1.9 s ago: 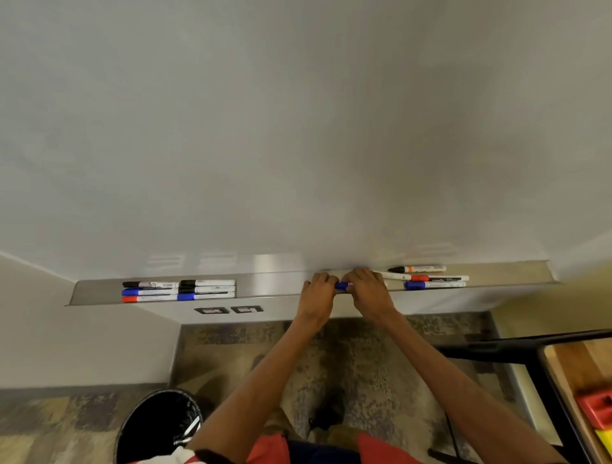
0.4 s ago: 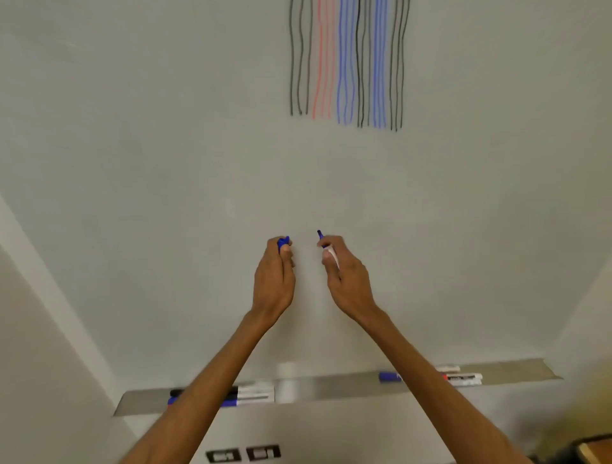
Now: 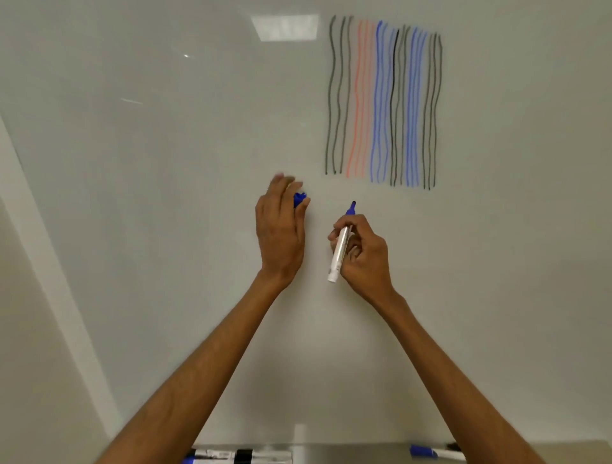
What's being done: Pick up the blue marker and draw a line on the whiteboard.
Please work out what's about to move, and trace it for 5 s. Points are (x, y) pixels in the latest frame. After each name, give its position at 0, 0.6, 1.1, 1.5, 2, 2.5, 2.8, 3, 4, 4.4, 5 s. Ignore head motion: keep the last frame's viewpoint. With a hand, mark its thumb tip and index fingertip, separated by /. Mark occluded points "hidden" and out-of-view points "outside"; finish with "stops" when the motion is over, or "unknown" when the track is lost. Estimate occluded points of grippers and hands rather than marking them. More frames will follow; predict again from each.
blue marker with white and silver barrel: (341, 244) (348, 220) (346, 222) (349, 237) (350, 269) (363, 247) (354, 214) (351, 221) (357, 260) (351, 215) (357, 248)
blue marker cap: (299, 198) (302, 186) (303, 187) (303, 187) (303, 189) (304, 189) (304, 189) (303, 189) (305, 191) (303, 196) (292, 227)
left hand: (301, 200)/(292, 185) (299, 188)/(280, 162) (301, 188)/(283, 162) (301, 189)/(283, 163) (299, 189)/(284, 164) (298, 190)/(284, 164) (299, 190)/(284, 164) (300, 189)/(285, 164) (300, 191)/(291, 167) (306, 199)/(292, 177) (300, 232)/(293, 210)
right hand: (333, 242)/(335, 226) (329, 198)/(339, 195) (327, 198)/(334, 205) (328, 213)/(336, 220) (328, 246)/(335, 254) (343, 220)/(350, 229) (334, 189)/(343, 195) (331, 197)/(340, 203) (337, 243)/(345, 254) (333, 194)/(338, 202) (329, 242)/(331, 241)

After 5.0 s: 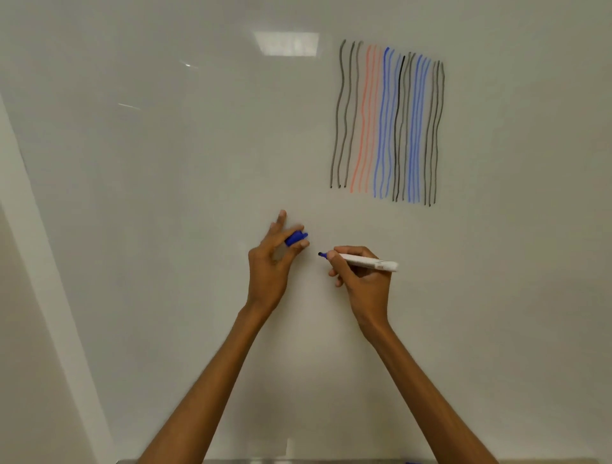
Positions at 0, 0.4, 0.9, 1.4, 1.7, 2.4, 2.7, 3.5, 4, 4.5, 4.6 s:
blue marker with white and silver barrel: (360, 260) (322, 343) (280, 400) (268, 436) (261, 457) outside outside hidden hidden hidden hidden
blue marker cap: (295, 237) (258, 371) (236, 425) outside outside outside outside hidden hidden hidden hidden
left hand: (304, 243)/(297, 221) (270, 379)/(261, 353) (245, 431)/(247, 419) (232, 462)/(237, 453) outside outside outside outside outside outside outside/(413, 460)
right hand: (332, 254)/(334, 253) (308, 338)/(293, 343) (263, 398)/(253, 408) (249, 434)/(238, 454) (238, 460)/outside outside outside outside outside outside outside

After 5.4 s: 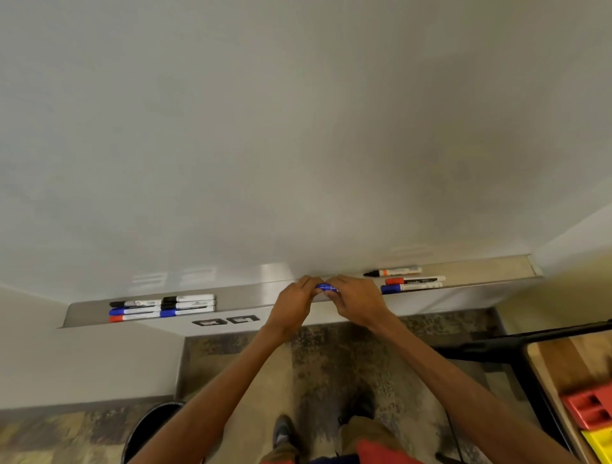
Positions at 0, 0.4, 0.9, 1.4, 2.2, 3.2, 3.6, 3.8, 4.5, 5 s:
blue marker with white barrel: (338, 290) (301, 308) (241, 310) (220, 317) (217, 328) outside hidden hidden hidden hidden
blue marker cap: (324, 287) (290, 301) (234, 303) (214, 311) (213, 319) outside hidden hidden hidden hidden
left hand: (316, 290)/(321, 282) (271, 305)/(284, 294) (208, 321)/(221, 309) (192, 324)/(209, 307) (182, 338)/(199, 328) outside unknown
right hand: (324, 289)/(326, 282) (281, 307)/(292, 294) (219, 310)/(245, 307) (191, 323)/(218, 312) (183, 336)/(221, 332) outside unknown

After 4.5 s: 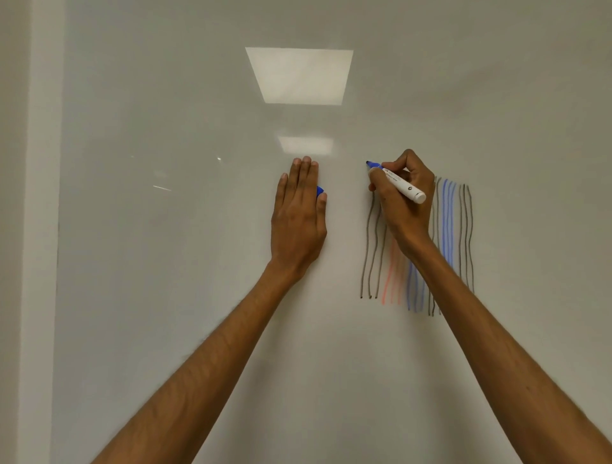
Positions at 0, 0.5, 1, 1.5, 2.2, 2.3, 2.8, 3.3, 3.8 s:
blue marker with white barrel: (397, 182) (392, 210) (389, 249) (388, 287) (388, 314) (390, 286) (389, 184) (381, 196) (381, 238)
blue marker cap: (319, 191) (316, 221) (316, 241) stops
left hand: (320, 193)/(306, 163) (314, 223)/(304, 192) (312, 244)/(304, 214) stops
right hand: (375, 169)/(388, 175) (370, 199)/(381, 206) (364, 237)/(376, 243) (361, 272)/(376, 279) (360, 297)/(371, 305) (363, 271)/(373, 273) (378, 172)/(381, 170) (367, 187)/(368, 188) (364, 231)/(367, 231)

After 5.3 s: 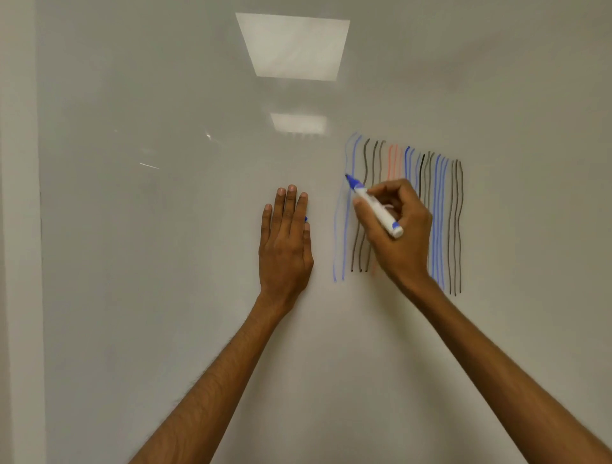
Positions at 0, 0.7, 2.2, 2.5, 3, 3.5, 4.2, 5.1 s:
blue marker with white barrel: (375, 206) (366, 163) (354, 308) (373, 335) (367, 441) outside outside outside
blue marker cap: (306, 220) (305, 220) (289, 264) (290, 321) (312, 441) outside outside outside
left hand: (301, 223)/(296, 192) (299, 224)/(293, 194) (291, 267)/(276, 235) (296, 322)/(296, 318) (313, 439)/(322, 432) outside outside outside
right hand: (357, 199)/(371, 197) (351, 158)/(359, 162) (336, 302)/(345, 306) (360, 334)/(361, 326) (360, 433)/(357, 434) outside outside outside

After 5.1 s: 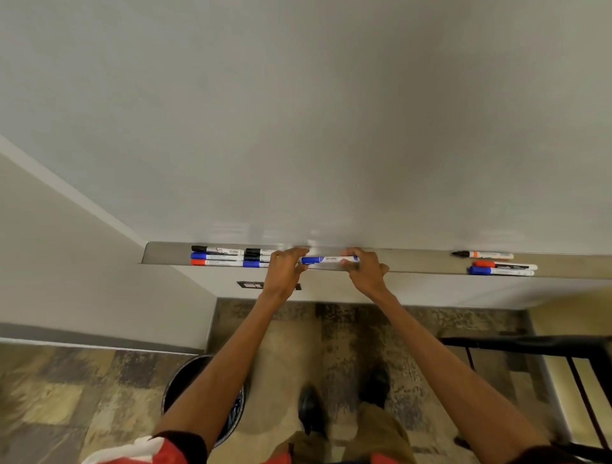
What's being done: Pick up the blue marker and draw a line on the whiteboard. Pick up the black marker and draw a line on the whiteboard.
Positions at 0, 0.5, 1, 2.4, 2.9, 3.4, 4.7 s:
black marker with orange-banded white barrel: (483, 255) (483, 255) (483, 255) (485, 254) (462, 253) (435, 143) hidden
left hand: (307, 266)/(307, 249) (306, 275)/(306, 262) (386, 257)/(384, 254) (449, 270)/(462, 256) (435, 262)/(447, 248) (335, 159)/(334, 128) unknown
right hand: (343, 261)/(340, 258) (339, 262)/(336, 258) (413, 255)/(411, 255) (495, 256)/(506, 249) (454, 246)/(444, 258) (408, 135)/(403, 132) unknown

